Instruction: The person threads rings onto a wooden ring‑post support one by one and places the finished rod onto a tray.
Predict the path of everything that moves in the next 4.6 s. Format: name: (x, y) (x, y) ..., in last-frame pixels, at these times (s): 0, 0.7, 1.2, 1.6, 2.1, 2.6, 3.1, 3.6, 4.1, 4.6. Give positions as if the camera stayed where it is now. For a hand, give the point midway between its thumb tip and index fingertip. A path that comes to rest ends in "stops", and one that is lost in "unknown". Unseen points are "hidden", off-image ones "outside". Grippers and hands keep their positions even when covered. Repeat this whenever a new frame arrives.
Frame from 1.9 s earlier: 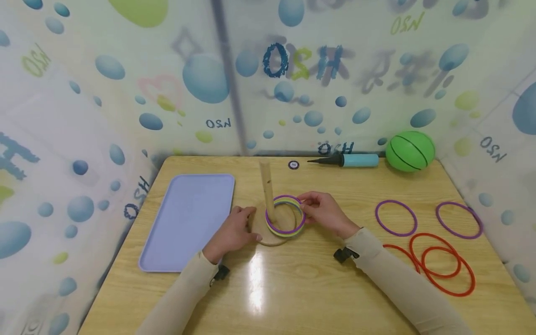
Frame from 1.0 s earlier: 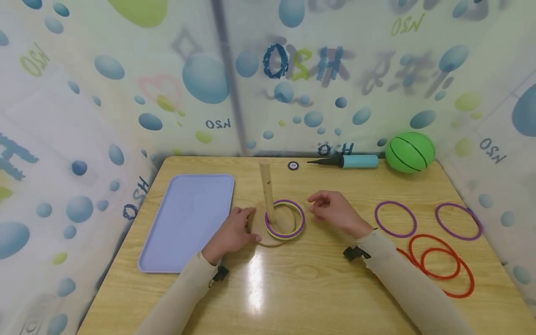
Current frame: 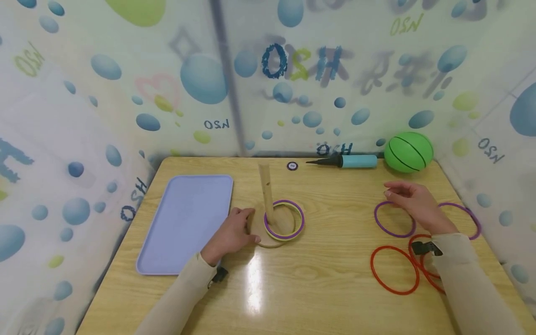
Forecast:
purple ring: (394, 220) (394, 220) (392, 221) (382, 217) (372, 207) (348, 185) (313, 166) (275, 168) (275, 184) (284, 206)
right hand: (381, 189) (389, 204) (389, 204) (385, 202) (378, 191) (359, 176) (333, 160) (294, 163) (291, 178) (298, 197)

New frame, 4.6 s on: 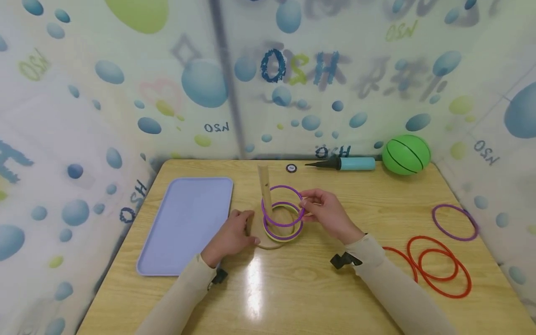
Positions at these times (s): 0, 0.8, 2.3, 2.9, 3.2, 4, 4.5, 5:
purple ring: (283, 207) (283, 220) stops
purple ring: (455, 221) (455, 221) (455, 221) (455, 221) (455, 221) (434, 229) (428, 220) (421, 208)
right hand: (297, 199) (296, 212) (390, 188) (440, 183) (446, 191) (436, 213) (434, 209) (430, 201)

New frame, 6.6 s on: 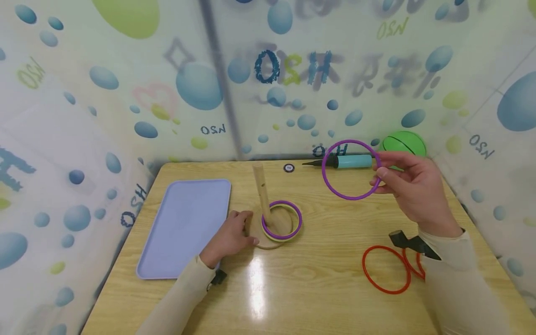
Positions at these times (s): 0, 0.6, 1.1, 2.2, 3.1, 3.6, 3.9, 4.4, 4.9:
purple ring: (352, 169) (299, 171) (265, 172) (276, 201) (281, 218) stops
right hand: (373, 165) (321, 164) (285, 165) (290, 194) (294, 212) (303, 209) (317, 212) (352, 219) (369, 236)

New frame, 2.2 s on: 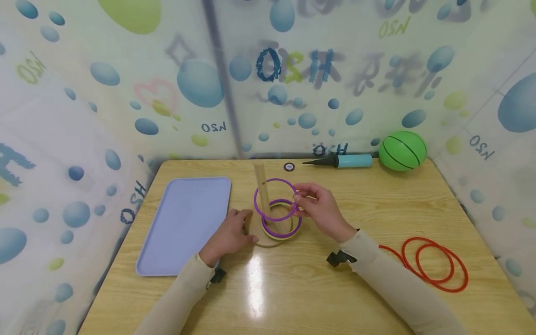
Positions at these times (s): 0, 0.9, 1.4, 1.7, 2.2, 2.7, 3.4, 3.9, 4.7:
purple ring: (276, 199) (281, 217) stops
red ring: (386, 269) (386, 269) (386, 269) (386, 269) (386, 269) (386, 269) (377, 264) (362, 247) (340, 211)
right hand: (290, 193) (294, 210) (303, 208) (317, 211) (352, 218) (369, 235) (372, 245) (369, 233) (357, 200)

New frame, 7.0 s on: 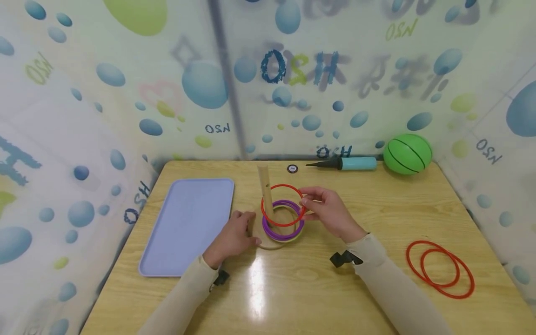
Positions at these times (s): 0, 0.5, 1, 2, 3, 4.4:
red ring: (283, 206) (285, 215) stops
right hand: (296, 196) (296, 205) (296, 208) (330, 212) (398, 226) (438, 249)

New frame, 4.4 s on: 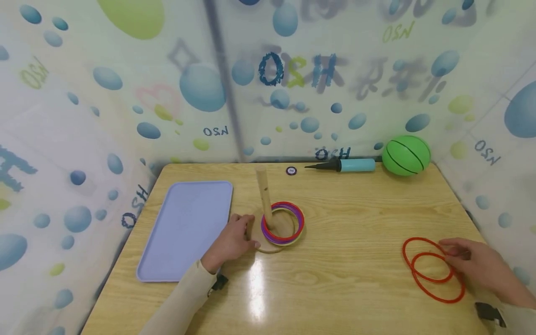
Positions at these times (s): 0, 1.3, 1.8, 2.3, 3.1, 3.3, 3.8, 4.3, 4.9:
red ring: (429, 260) (403, 213) (386, 196) (358, 179) (279, 176) (272, 180) (273, 195) (281, 209) (284, 219)
right hand: (437, 251) (418, 209) (404, 192) (382, 174) (299, 168) (289, 171) (288, 185) (292, 199) (294, 209)

